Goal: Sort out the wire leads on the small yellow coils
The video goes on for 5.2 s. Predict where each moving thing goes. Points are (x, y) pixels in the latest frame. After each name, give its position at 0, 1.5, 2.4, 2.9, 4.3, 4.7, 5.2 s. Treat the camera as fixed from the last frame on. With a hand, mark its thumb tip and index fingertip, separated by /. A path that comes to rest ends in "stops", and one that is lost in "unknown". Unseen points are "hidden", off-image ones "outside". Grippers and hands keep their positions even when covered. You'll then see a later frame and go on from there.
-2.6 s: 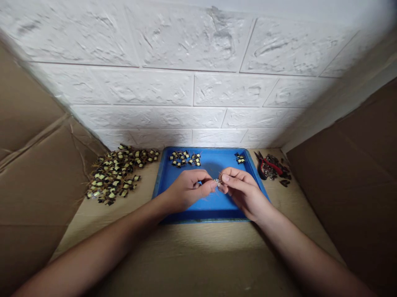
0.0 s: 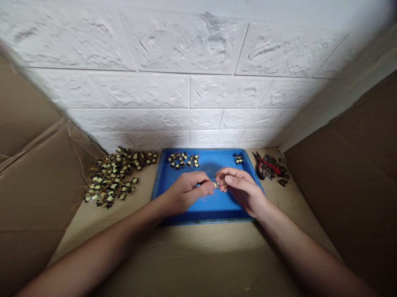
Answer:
small yellow coil with wire leads: (215, 185) (214, 186) (208, 177) (209, 178) (213, 182) stops
left hand: (214, 185)/(211, 196) (212, 185)/(210, 197) (206, 176)/(205, 189) (208, 178)/(208, 191) (211, 181)/(209, 193) stops
right hand: (224, 178)/(218, 181) (217, 183)/(219, 187) (218, 180)/(219, 176) (219, 182)/(222, 173) (219, 185)/(218, 183) (218, 183)/(219, 187) (218, 186)/(221, 191)

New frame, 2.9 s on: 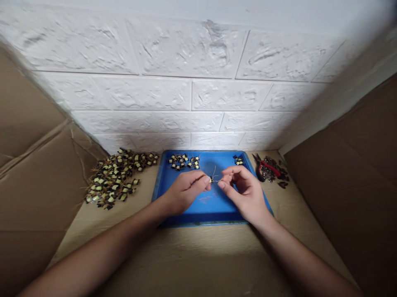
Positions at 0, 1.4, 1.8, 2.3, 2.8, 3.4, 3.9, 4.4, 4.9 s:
small yellow coil with wire leads: (210, 180) (214, 184) (214, 184) (215, 186) (214, 187) (212, 186) (213, 190) (212, 190) (213, 185)
left hand: (209, 179)/(208, 192) (211, 183)/(210, 195) (212, 183)/(210, 195) (213, 185)/(209, 197) (215, 187)/(212, 199) (212, 185)/(207, 197) (213, 188)/(202, 199) (212, 190)/(201, 199) (212, 185)/(210, 196)
right hand: (220, 183)/(223, 175) (220, 187)/(219, 185) (219, 185)/(220, 189) (219, 187)/(222, 192) (217, 188)/(218, 192) (217, 185)/(218, 190) (222, 191)/(221, 194) (220, 190)/(219, 191) (218, 186)/(218, 193)

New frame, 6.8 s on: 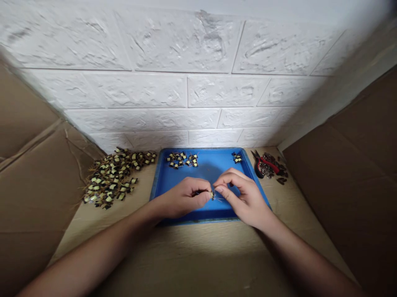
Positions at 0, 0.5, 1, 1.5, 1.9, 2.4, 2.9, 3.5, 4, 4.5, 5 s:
small yellow coil with wire leads: (212, 195) (209, 183) (210, 184) (210, 187) (209, 190) (208, 186) (207, 182) (208, 183) (210, 187) (209, 189) (211, 186)
left hand: (213, 196)/(203, 204) (210, 185)/(202, 196) (211, 185)/(204, 196) (210, 188)/(200, 196) (207, 190)/(197, 197) (204, 188)/(198, 196) (207, 181)/(197, 192) (208, 183)/(198, 194) (210, 188)/(198, 197) (206, 190)/(196, 195) (211, 186)/(202, 199)
right hand: (218, 187)/(217, 190) (227, 176)/(229, 175) (214, 186)/(215, 189) (216, 187)/(217, 194) (218, 195)/(215, 193) (215, 194)/(212, 192) (216, 189)/(214, 191) (215, 185)/(216, 193) (218, 187)/(217, 191) (216, 194)/(212, 193) (213, 187)/(213, 187)

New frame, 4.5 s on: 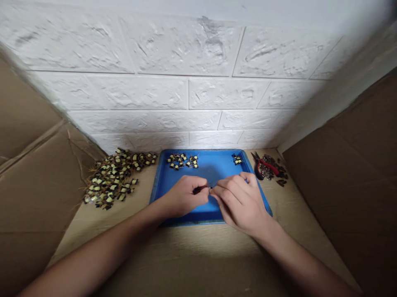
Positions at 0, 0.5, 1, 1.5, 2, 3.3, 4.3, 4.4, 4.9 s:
left hand: (207, 191)/(196, 197) (211, 188)/(202, 200) (211, 190)/(202, 201) (209, 190)/(199, 198) (209, 188)/(197, 198) (211, 192)/(199, 202) (212, 191)/(202, 202) stops
right hand: (217, 196)/(212, 194) (214, 188)/(213, 189) (214, 191)/(214, 191) (219, 193)/(215, 190) (222, 193)/(215, 180) (222, 193)/(218, 189) (215, 187)/(215, 189) (215, 190)/(214, 190) (215, 192)/(214, 190)

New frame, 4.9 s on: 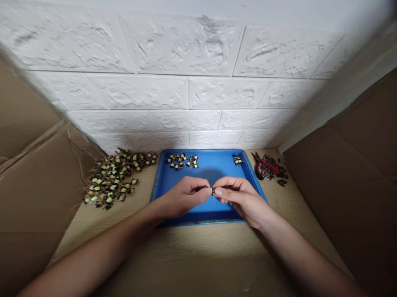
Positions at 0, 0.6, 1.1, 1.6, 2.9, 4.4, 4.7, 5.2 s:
small yellow coil with wire leads: (212, 191) (211, 193) (212, 195) (209, 189) (211, 190) (213, 197) (213, 199) (212, 194)
left hand: (212, 192)/(202, 203) (211, 194)/(200, 203) (211, 196)/(200, 204) (209, 189)/(198, 197) (211, 191)/(201, 202) (212, 197)/(200, 205) (211, 202)/(200, 208) (213, 195)/(203, 206)
right hand: (215, 192)/(213, 190) (213, 194)/(213, 191) (216, 192)/(212, 190) (217, 189)/(216, 184) (215, 191)/(218, 195) (222, 199)/(214, 198) (216, 194)/(214, 198) (216, 193)/(214, 191)

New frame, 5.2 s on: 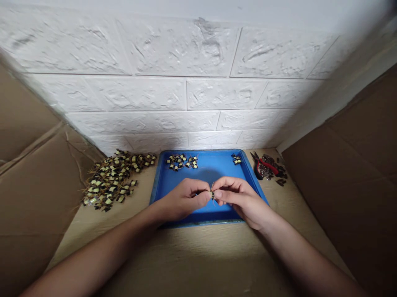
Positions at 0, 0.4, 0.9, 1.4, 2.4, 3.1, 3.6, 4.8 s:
left hand: (212, 195)/(202, 207) (212, 196)/(203, 207) (211, 195)/(202, 207) (208, 197)/(201, 205) (209, 197)/(196, 203) (208, 203)/(198, 208) (214, 193)/(210, 190) (214, 197)/(209, 200)
right hand: (215, 194)/(213, 192) (214, 196)/(214, 190) (215, 196)/(214, 191) (216, 192)/(211, 187) (215, 192)/(216, 195) (215, 197)/(214, 197) (218, 187)/(219, 191) (221, 189)/(213, 177)

